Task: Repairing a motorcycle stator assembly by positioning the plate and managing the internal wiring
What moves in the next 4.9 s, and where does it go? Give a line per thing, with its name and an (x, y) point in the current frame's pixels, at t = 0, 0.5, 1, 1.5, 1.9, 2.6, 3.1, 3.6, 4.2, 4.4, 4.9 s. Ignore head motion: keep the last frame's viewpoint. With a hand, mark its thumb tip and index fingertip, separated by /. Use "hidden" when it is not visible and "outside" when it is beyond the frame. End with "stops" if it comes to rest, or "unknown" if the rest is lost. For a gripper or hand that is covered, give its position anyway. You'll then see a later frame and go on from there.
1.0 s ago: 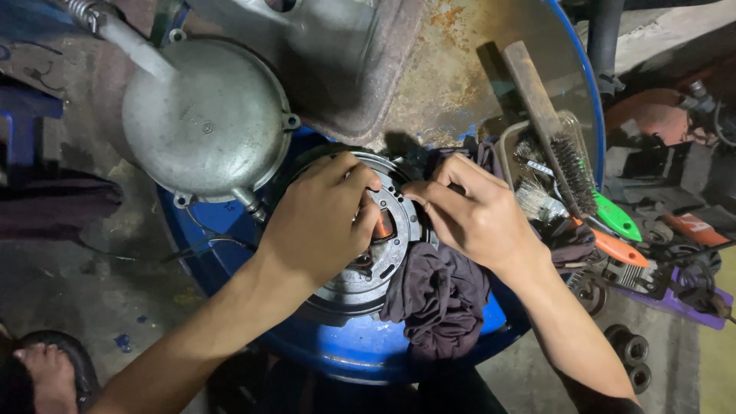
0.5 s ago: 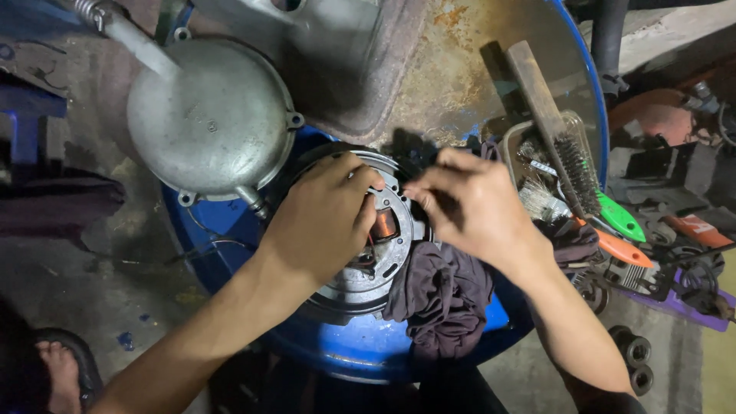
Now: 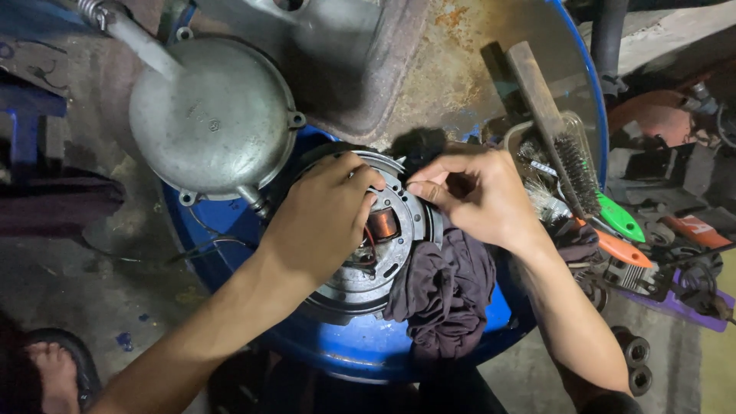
right hand: (410, 188)/(406, 184) (420, 192)/(418, 188) (425, 188)/(418, 187) (425, 194)/(421, 192) (420, 201)/(421, 199) (415, 195)/(414, 191) (419, 193)/(419, 191) (418, 201)/(420, 194) (408, 189)/(410, 189) (414, 183)/(417, 183) (415, 184)/(414, 175)

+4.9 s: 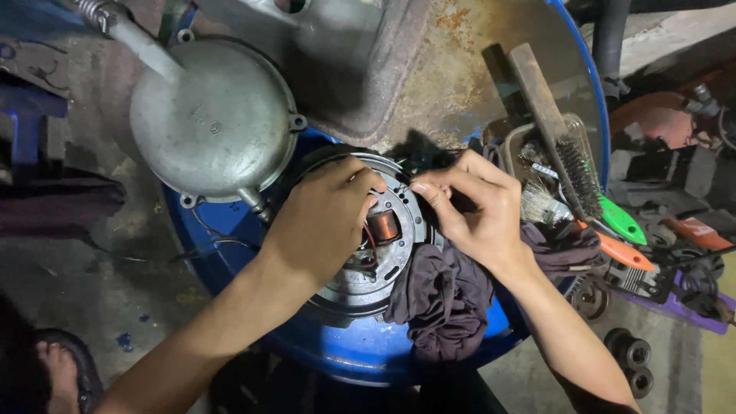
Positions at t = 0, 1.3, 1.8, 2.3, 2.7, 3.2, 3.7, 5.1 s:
right hand: (416, 186)/(416, 177) (397, 196)/(396, 187) (407, 195)/(402, 191) (415, 199)/(414, 199) (427, 188)/(434, 206) (425, 193)/(416, 187) (425, 191)/(430, 198) (423, 187)/(434, 208)

